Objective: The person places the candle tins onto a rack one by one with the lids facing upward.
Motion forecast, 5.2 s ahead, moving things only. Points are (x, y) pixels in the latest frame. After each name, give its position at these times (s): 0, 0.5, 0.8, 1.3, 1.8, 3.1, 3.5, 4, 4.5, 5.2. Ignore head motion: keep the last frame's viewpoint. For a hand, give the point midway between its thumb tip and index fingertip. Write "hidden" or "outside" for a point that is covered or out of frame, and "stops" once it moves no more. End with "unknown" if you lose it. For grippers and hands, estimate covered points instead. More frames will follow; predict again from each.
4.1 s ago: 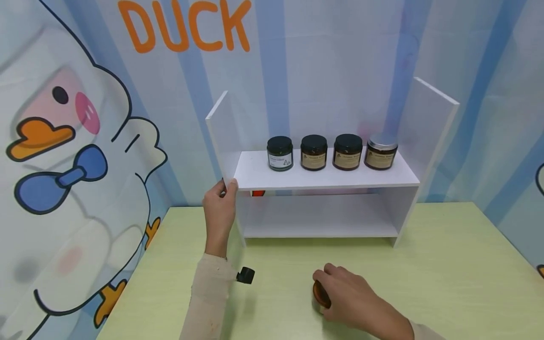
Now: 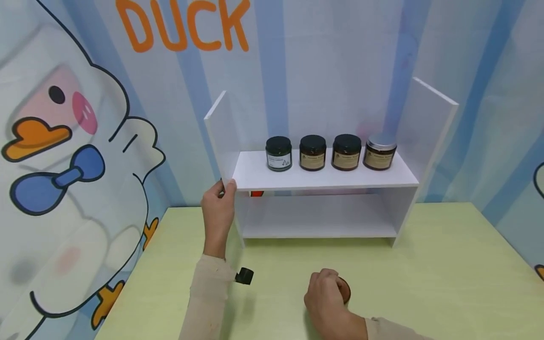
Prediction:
amber candle jar with silver lid: (339, 291) (340, 290) (340, 290) (324, 298) (322, 296) (324, 297) (323, 295) stops
right hand: (321, 280) (324, 281) (322, 284) (326, 284) (318, 288) (312, 289) (311, 285) (312, 285) (315, 285) (319, 284)

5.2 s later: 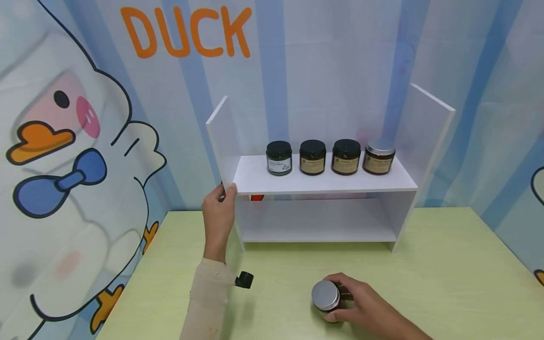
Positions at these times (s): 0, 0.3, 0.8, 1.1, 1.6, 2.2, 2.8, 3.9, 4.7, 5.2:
amber candle jar with silver lid: (327, 298) (328, 300) (329, 302) (328, 301) (328, 302) (328, 302) (328, 300) (330, 290) (331, 280) (331, 273)
right hand: (319, 287) (320, 289) (322, 289) (323, 287) (320, 288) (320, 289) (320, 287) (324, 278) (324, 267) (325, 261)

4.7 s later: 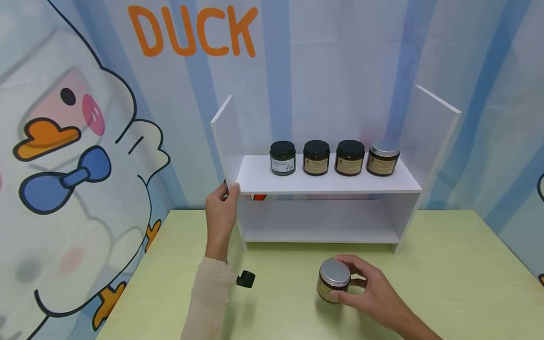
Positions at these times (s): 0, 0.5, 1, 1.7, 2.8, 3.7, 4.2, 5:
amber candle jar with silver lid: (333, 280) (333, 274) (336, 264) (339, 243) (342, 213) (343, 198) (344, 192) (341, 186)
right hand: (326, 268) (327, 261) (330, 251) (334, 231) (339, 205) (340, 190) (340, 185) (338, 178)

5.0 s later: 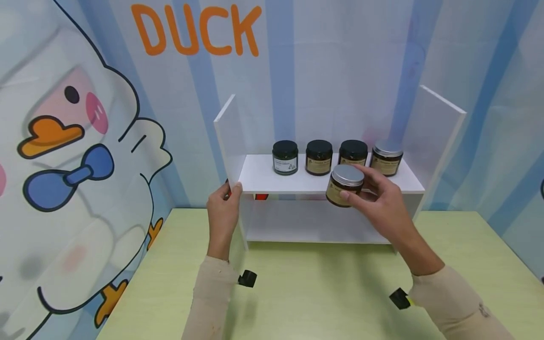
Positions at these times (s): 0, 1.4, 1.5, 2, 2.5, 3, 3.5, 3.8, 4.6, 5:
amber candle jar with silver lid: (344, 186) (339, 180) (338, 179) (337, 178) (334, 178) (328, 177) (324, 177) (322, 176) (316, 177) (311, 177)
right hand: (341, 178) (333, 173) (333, 173) (331, 171) (328, 169) (322, 168) (318, 167) (316, 167) (314, 167) (310, 169)

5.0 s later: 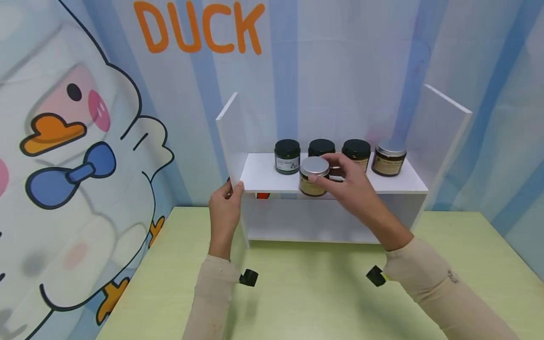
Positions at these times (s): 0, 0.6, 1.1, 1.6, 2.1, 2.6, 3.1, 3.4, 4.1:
amber candle jar with silver lid: (314, 177) (307, 175) (303, 175) (301, 175) (297, 174) (291, 174) (287, 174) (285, 174) (276, 174)
right hand: (312, 168) (305, 167) (299, 166) (296, 162) (293, 165) (289, 165) (285, 166) (283, 166) (275, 165)

